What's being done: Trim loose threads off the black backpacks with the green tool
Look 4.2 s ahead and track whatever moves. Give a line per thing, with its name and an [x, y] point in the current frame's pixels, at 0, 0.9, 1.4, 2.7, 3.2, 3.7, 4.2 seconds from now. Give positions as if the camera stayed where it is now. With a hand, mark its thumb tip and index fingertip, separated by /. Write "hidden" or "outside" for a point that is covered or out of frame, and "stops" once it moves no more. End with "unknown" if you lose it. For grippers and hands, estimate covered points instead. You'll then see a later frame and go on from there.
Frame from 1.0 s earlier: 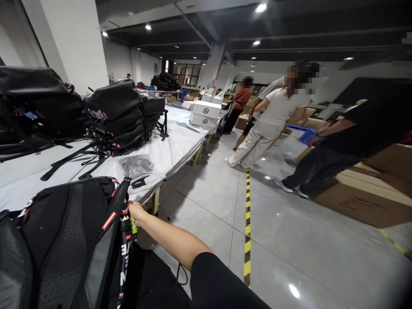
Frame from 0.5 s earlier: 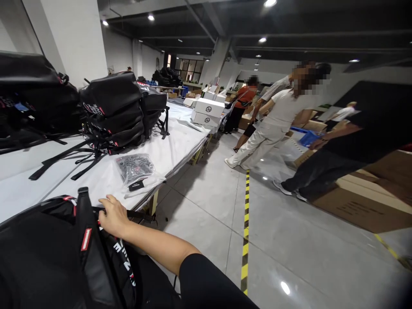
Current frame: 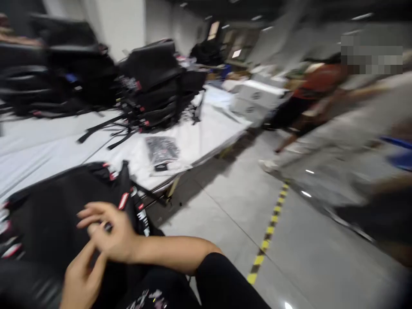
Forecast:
black shark-print backpack: [68, 227] [94, 225] [89, 224] [76, 227] stops
green thread-trimming tool: [107, 227] [133, 211] [134, 209] [131, 196] [127, 194] stops
right hand: [91, 233]/[82, 207] [132, 215]/[125, 202] [131, 212]/[125, 201] [121, 196]/[122, 193] [116, 196]/[117, 198] stops

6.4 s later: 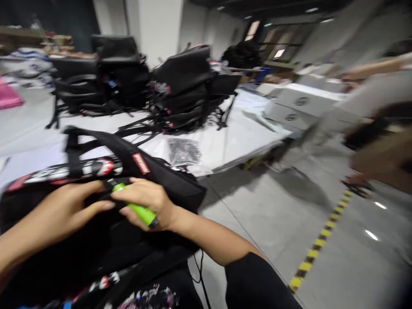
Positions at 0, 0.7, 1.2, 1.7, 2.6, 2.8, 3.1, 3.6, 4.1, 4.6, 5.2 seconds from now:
black shark-print backpack: [97, 227] [136, 220] [140, 221] [140, 222] [135, 218] [134, 219] [134, 218] [134, 219] [134, 220] [134, 220] [137, 219]
green thread-trimming tool: [134, 204] [128, 192] [138, 206] [139, 196] [141, 194] [140, 196] [140, 195] [138, 195] stops
left hand: [109, 201]/[109, 196] [119, 190]/[116, 168] [127, 201]/[132, 170] [128, 201]/[132, 170] [126, 193]/[128, 170] [126, 193]/[128, 170] [126, 193]/[129, 170] [126, 194]/[128, 171] [124, 191]/[128, 171] stops
right hand: [123, 208]/[113, 196] [124, 196]/[118, 190] [133, 212]/[129, 202] [133, 199]/[133, 192] [138, 198]/[131, 197] [137, 198]/[130, 199] [136, 199]/[129, 199] [134, 198]/[129, 197] stops

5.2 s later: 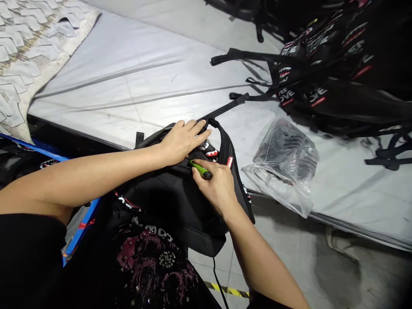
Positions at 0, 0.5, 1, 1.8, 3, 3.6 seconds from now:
green thread-trimming tool: [201, 170] [187, 166] [183, 164] [183, 166] [183, 166] [178, 161]
left hand: [191, 147]/[210, 130] [167, 159]/[192, 119] [164, 147]/[192, 120] [162, 147]/[184, 118] [163, 147]/[181, 124] [164, 146]/[180, 123]
right hand: [193, 167]/[190, 161] [184, 165]/[180, 158] [177, 163]/[173, 155] [176, 163]/[173, 156] [175, 166]/[170, 156] [172, 163]/[168, 155]

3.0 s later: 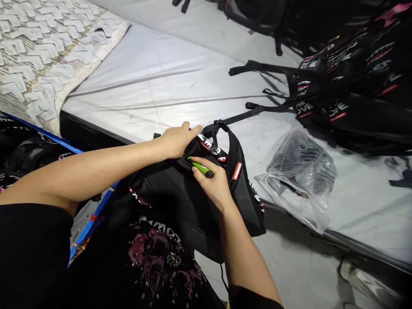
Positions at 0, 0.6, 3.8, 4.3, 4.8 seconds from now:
black shark-print backpack: [196, 197] [196, 194] [181, 177] [199, 205] [189, 204]
green thread-trimming tool: [200, 168] [196, 164] [307, 202] [268, 194] [206, 165]
small black and pink tag: hidden hidden [295, 190] [248, 172] hidden
left hand: [181, 149]/[200, 128] [182, 148]/[200, 128] [184, 141]/[193, 123] [182, 150]/[197, 127] [183, 149]/[191, 123]
right hand: [193, 167]/[188, 158] [190, 165]/[186, 157] [301, 201]/[298, 195] [258, 182]/[249, 177] [208, 166]/[198, 160]

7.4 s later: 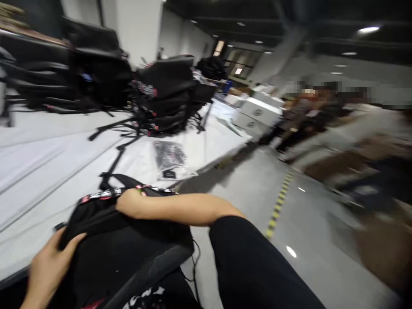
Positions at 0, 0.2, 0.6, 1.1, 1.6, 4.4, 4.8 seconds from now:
black shark-print backpack: hidden [135, 239] [162, 156] [105, 152] [113, 148] [109, 120] [109, 120]
green thread-trimming tool: hidden [141, 217] [150, 215] [161, 214] [164, 207] hidden [173, 218]

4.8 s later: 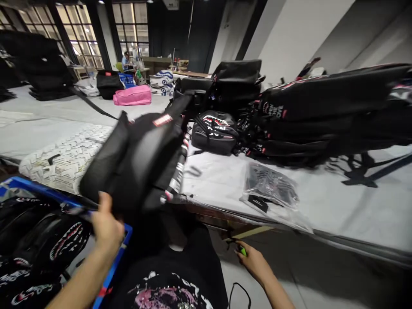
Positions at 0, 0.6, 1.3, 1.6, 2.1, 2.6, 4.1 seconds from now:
green thread-trimming tool: [241, 250] [225, 227] [208, 204] [209, 204] [209, 205] [208, 205] [220, 188]
right hand: [235, 246]/[231, 240] [194, 203]/[186, 193] [207, 201]/[211, 194] [207, 202]/[211, 194] [207, 201]/[211, 194] [206, 201]/[211, 194] [209, 183]/[210, 187]

